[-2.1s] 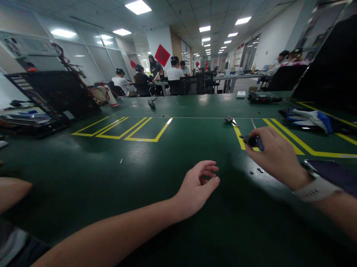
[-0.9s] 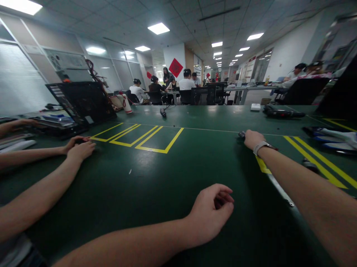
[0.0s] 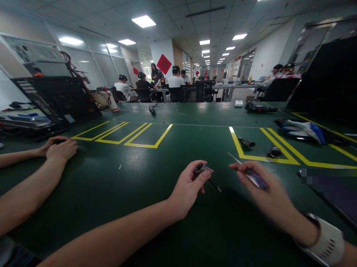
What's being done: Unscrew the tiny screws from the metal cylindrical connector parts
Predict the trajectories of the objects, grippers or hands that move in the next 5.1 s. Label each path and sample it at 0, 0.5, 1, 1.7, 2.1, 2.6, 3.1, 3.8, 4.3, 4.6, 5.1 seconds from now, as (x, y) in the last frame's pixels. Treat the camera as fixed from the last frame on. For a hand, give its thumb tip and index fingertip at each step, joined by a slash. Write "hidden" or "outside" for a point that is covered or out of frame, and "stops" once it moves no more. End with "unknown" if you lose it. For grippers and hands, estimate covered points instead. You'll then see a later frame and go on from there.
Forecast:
purple-handled screwdriver: (252, 177) (230, 200) (262, 166) (263, 177) (260, 181) (263, 177) (253, 215) (283, 199) (261, 182) (259, 188) (270, 193)
metal cylindrical connector: (203, 171) (194, 167) (197, 170) (207, 179) (208, 182) (208, 184) (209, 184) (205, 184) (208, 184) stops
left hand: (210, 171)/(208, 164) (204, 174)/(200, 162) (204, 179)/(203, 164) (214, 191)/(214, 172) (216, 195)/(216, 176) (214, 197)/(215, 175) (210, 187)/(215, 173) (210, 183)/(214, 175) (210, 189)/(216, 174) stops
right hand: (239, 174)/(236, 171) (225, 205)/(219, 201) (254, 165)/(247, 160) (250, 170)/(252, 186) (244, 176)/(249, 190) (256, 172)/(249, 177) (235, 210)/(224, 202) (254, 190)/(249, 200) (245, 176)/(247, 190) (241, 184)/(247, 198) (253, 191)/(243, 192)

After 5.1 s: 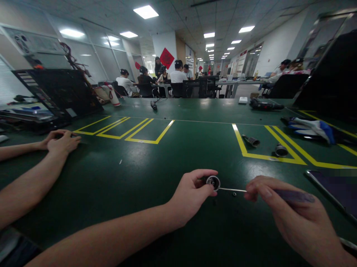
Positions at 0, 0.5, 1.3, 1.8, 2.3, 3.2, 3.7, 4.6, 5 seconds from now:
purple-handled screwdriver: (279, 195) (257, 196) (254, 214) (264, 193) (263, 224) (251, 239) (252, 242) (267, 180) (263, 177)
metal cylindrical connector: (213, 183) (211, 186) (211, 189) (207, 179) (214, 184) (213, 186) (213, 187) (213, 175) (212, 176)
left hand: (214, 187)/(218, 172) (212, 188)/(218, 175) (214, 193)/(221, 182) (209, 182)/(211, 167) (217, 187)/(218, 174) (215, 185)/(219, 176) (215, 186)/(219, 175) (216, 183)/(213, 169) (214, 181)/(213, 168)
right hand: (260, 192)/(249, 193) (238, 191)/(237, 207) (235, 204)/(231, 213) (246, 187)/(240, 194) (243, 215)/(233, 204) (243, 226)/(228, 219) (242, 224)/(226, 221) (250, 174)/(251, 188) (252, 168)/(251, 177)

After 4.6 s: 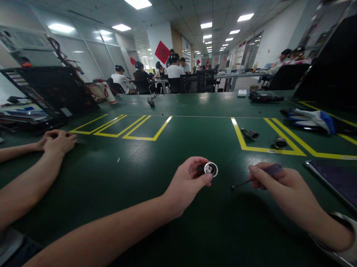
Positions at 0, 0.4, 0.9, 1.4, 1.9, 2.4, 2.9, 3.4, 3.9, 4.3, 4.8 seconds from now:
purple-handled screwdriver: (266, 173) (261, 170) (270, 201) (265, 215) (262, 224) (250, 195) (281, 133) (275, 140) (259, 172) (226, 203) (258, 173)
metal cylindrical connector: (210, 170) (209, 171) (212, 176) (212, 182) (210, 182) (191, 154) (226, 141) (244, 139) stops
metal cylindrical connector: (280, 142) (280, 142) (280, 142) (280, 142) (280, 142) (280, 142) (280, 142) (273, 141) (266, 167) (226, 183) (218, 198)
left hand: (213, 177)/(211, 164) (211, 176)/(211, 163) (213, 179)/(217, 167) (211, 179)/(218, 173) (210, 180)/(219, 174) (192, 154)/(196, 148) (227, 143)/(230, 138) (243, 141)/(245, 132) (235, 155)/(240, 148) (214, 173)/(222, 165) (228, 212)/(234, 191)
right hand: (248, 168)/(249, 181) (250, 161)/(249, 170) (246, 196)/(237, 191) (242, 210)/(232, 200) (243, 211)/(229, 206) (239, 190)/(223, 181) (274, 130)/(270, 132) (269, 141)/(266, 143) (265, 176)/(260, 178) (230, 204)/(216, 201) (242, 171)/(238, 169)

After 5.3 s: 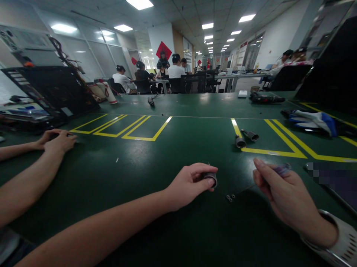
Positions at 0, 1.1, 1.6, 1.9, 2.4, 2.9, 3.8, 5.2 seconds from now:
purple-handled screwdriver: (273, 173) (279, 191) (266, 224) (260, 231) (263, 226) (261, 230) (266, 188) (261, 245)
left hand: (214, 185)/(221, 172) (213, 183)/(213, 163) (215, 186)/(215, 167) (213, 183)/(214, 171) (212, 182)/(214, 172) (211, 182)/(214, 173) (211, 183)/(214, 169) (213, 180)/(217, 173)
right hand: (252, 161)/(256, 183) (254, 178)/(258, 202) (241, 212)/(240, 226) (236, 216)/(238, 231) (235, 211)/(233, 225) (233, 214)/(233, 227) (242, 177)/(252, 204) (233, 217)/(232, 233)

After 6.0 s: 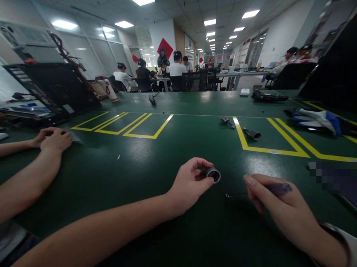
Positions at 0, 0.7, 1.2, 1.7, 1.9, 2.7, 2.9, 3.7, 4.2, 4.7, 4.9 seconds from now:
purple-handled screwdriver: (271, 191) (266, 194) (288, 195) (274, 218) (268, 220) (267, 243) (266, 243) (261, 241) (267, 241) (263, 243) (258, 238)
metal cylindrical connector: (213, 175) (218, 181) (214, 173) (216, 177) (216, 179) (215, 181) (216, 180) (215, 181) (215, 177) stops
left hand: (216, 182)/(212, 167) (221, 187)/(218, 172) (216, 178)/(213, 164) (216, 179)/(217, 168) (216, 179)/(222, 171) (215, 178)/(223, 172) (215, 178)/(223, 172) (214, 179)/(223, 172) (215, 183)/(222, 169) (211, 183)/(224, 176) (210, 185)/(225, 176)
right hand: (243, 178)/(253, 206) (241, 182)/(249, 207) (270, 181)/(263, 205) (245, 203)/(241, 214) (241, 205)/(238, 216) (244, 215)/(241, 234) (243, 216)/(240, 236) (241, 216)/(236, 234) (241, 213)/(237, 232) (242, 216)/(238, 236) (239, 215)/(235, 233)

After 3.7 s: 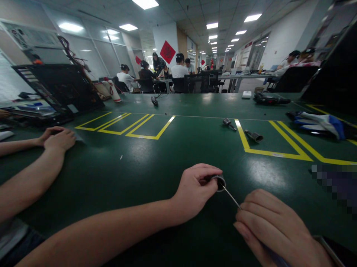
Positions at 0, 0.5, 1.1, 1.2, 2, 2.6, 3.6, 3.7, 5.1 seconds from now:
purple-handled screwdriver: (265, 243) (271, 244) (266, 245) (261, 240) (259, 211) (266, 217) (256, 241) (255, 241) (290, 129)
metal cylindrical connector: (218, 182) (218, 179) (216, 178) (216, 179) (211, 172) (213, 171) (213, 177) (213, 177) (280, 134)
left hand: (217, 180)/(225, 174) (218, 184)/(225, 171) (213, 184)/(227, 178) (213, 187)/(227, 178) (208, 178)/(218, 164) (214, 176)/(216, 162) (215, 178)/(217, 171) (215, 178)/(217, 171) (224, 191)/(226, 173)
right hand: (244, 217)/(239, 236) (245, 215)/(240, 234) (246, 218)/(241, 237) (242, 217)/(238, 235) (234, 199)/(240, 220) (242, 204)/(236, 208) (235, 217)/(234, 231) (235, 217)/(234, 231) (285, 120)/(282, 120)

